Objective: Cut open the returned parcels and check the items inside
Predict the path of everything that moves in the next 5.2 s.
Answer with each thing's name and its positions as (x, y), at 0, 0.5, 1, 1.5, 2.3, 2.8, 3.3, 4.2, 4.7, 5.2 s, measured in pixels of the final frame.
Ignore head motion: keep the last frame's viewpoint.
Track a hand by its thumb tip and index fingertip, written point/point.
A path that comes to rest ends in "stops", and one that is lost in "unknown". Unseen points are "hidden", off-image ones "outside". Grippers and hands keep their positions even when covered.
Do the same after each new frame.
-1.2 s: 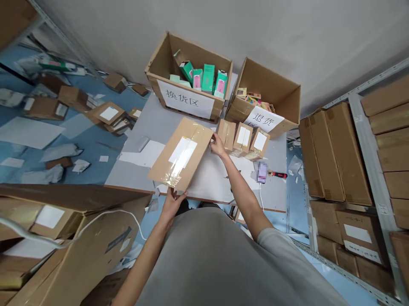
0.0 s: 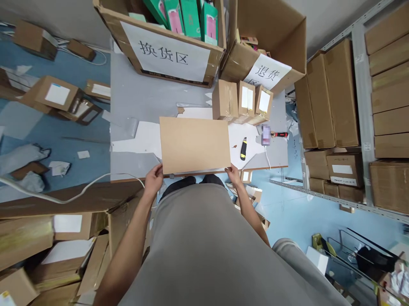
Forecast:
large taped cardboard parcel: (195, 145) (184, 148) (188, 151) (187, 150) (189, 156) (190, 153) (202, 146) (208, 141) (170, 134) (175, 131)
left hand: (165, 168)/(164, 165) (141, 159)/(142, 153) (141, 155)/(146, 152) (162, 171)/(157, 168) (155, 175)/(154, 169) (147, 163)/(145, 155) (164, 152)/(162, 145) (188, 151)/(176, 138) (112, 136)/(107, 131) (112, 139)/(111, 132)
right hand: (223, 164)/(222, 160) (228, 146)/(228, 142) (235, 150)/(230, 148) (217, 161)/(217, 158) (220, 168)/(219, 165) (233, 156)/(231, 151) (241, 146)/(236, 150) (249, 146)/(244, 153) (198, 142)/(201, 134) (192, 140)/(197, 130)

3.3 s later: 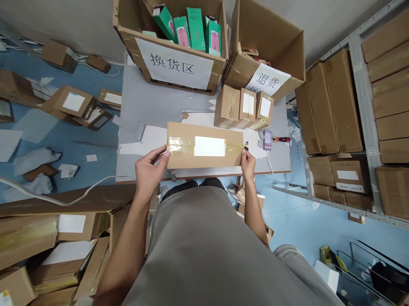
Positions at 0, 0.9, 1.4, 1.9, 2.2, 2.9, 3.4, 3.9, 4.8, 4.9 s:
large taped cardboard parcel: (204, 146) (211, 142) (175, 135) (179, 132) (199, 137) (214, 131) (214, 131) (214, 131) (199, 139) (209, 140)
left hand: (169, 152)/(167, 146) (191, 151)/(181, 140) (122, 137)/(117, 133) (122, 140)/(120, 134) (151, 138)/(145, 126) (233, 118)/(226, 114) (238, 119)/(231, 115) (246, 122)/(233, 107) unknown
right hand: (244, 149)/(238, 153) (251, 148)/(247, 156) (201, 142)/(204, 136) (195, 141)/(201, 132) (224, 148)/(222, 141) (251, 115)/(265, 112) (255, 119)/(267, 111) (243, 142)/(248, 139) (238, 142)/(234, 143) (244, 143)/(241, 144)

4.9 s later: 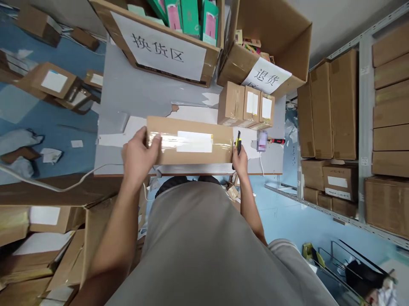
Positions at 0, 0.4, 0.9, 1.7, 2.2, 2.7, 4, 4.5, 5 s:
large taped cardboard parcel: (190, 142) (199, 152) (182, 152) (179, 152) (195, 152) (217, 147) (208, 150) (229, 145) (222, 149)
yellow and black utility knife: (238, 143) (250, 141) (187, 158) (185, 155) (198, 149) (242, 147) (233, 156) (263, 143) (251, 149)
left hand: (162, 140)/(152, 127) (178, 155)/(178, 146) (179, 159)/(180, 146) (179, 158)/(180, 145) (176, 156)/(175, 144) (201, 147)/(195, 134) (177, 139)/(164, 133) (196, 139)/(192, 136) (210, 140)/(207, 132)
right hand: (234, 145)/(231, 145) (246, 144)/(250, 135) (190, 161)/(183, 152) (193, 157)/(184, 150) (204, 153)/(200, 150) (253, 147)/(243, 148) (233, 149)/(231, 154) (262, 146)/(257, 140) (248, 151)/(247, 143)

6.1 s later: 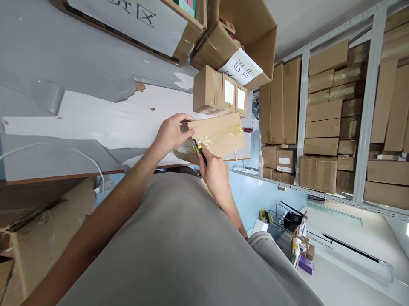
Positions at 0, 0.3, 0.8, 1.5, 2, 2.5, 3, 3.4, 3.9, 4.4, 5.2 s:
large taped cardboard parcel: (213, 139) (214, 138) (215, 139) (213, 138) (213, 138) (217, 137) (215, 137) (214, 137) (213, 137) (214, 138) (200, 138)
yellow and black utility knife: (199, 150) (199, 152) (198, 153) (246, 139) (232, 148) (239, 146) (235, 142) (235, 142) (238, 134) (237, 144) (228, 148)
left hand: (195, 130)/(195, 122) (195, 131)/(195, 122) (194, 132)/(195, 124) (191, 129)/(185, 117) (206, 120)/(203, 108) (237, 138)/(234, 133) (237, 137)/(234, 134) (237, 137)/(235, 134) (236, 137)/(235, 133) (237, 137)/(235, 134) (194, 125)/(176, 111)
right hand: (200, 155)/(201, 144) (198, 156)/(199, 145) (204, 163)/(201, 154) (243, 143)/(240, 141) (233, 150)/(229, 149) (241, 149)/(236, 140) (237, 148)/(233, 137) (237, 148)/(233, 137) (241, 141)/(236, 132) (242, 154)/(236, 144) (227, 139)/(226, 145)

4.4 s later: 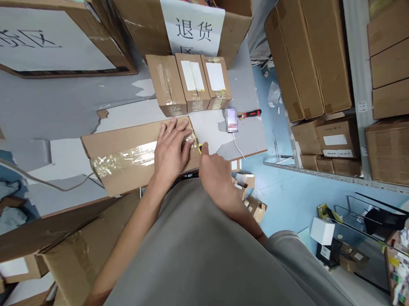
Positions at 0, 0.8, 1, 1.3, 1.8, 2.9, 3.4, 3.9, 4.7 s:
large taped cardboard parcel: (139, 156) (141, 157) (134, 156) (157, 153) (184, 147) (167, 154) (173, 152) (175, 151) (165, 154)
yellow and black utility knife: (200, 148) (214, 149) (197, 148) (215, 141) (230, 129) (157, 159) (149, 160) (228, 132) (218, 142)
left hand: (192, 140)/(194, 134) (107, 147)/(78, 137) (84, 149)/(54, 146) (92, 154)/(89, 150) (127, 149)/(137, 143) (146, 170)/(149, 152) (145, 169)/(146, 151) (151, 166)/(142, 153) (138, 156)/(124, 154)
right hand: (210, 162)/(204, 147) (210, 138)/(211, 145) (191, 138)/(194, 143) (212, 137)/(212, 141) (230, 134)/(228, 132) (158, 161)/(157, 155) (155, 157)/(156, 157) (233, 132)/(228, 130) (222, 143)/(214, 140)

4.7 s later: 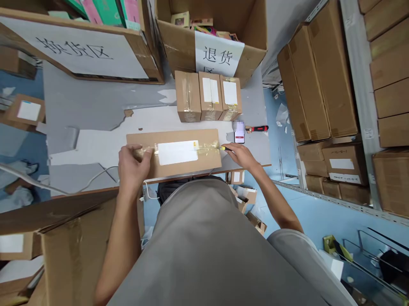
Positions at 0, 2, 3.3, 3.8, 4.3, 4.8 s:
large taped cardboard parcel: (174, 153) (195, 151) (180, 154) (183, 153) (151, 152) (134, 148)
yellow and black utility knife: (224, 149) (234, 137) (164, 178) (233, 140) (207, 152) (202, 149)
left hand: (151, 151)/(140, 148) (154, 146)/(155, 156) (162, 143)/(165, 139) (155, 142)/(158, 136) (122, 138)/(113, 127) (184, 142)/(186, 135)
right hand: (228, 150)/(221, 147) (230, 138)/(230, 132) (164, 196)/(170, 172) (215, 151)/(221, 143) (204, 154)/(204, 152) (200, 153)/(199, 142)

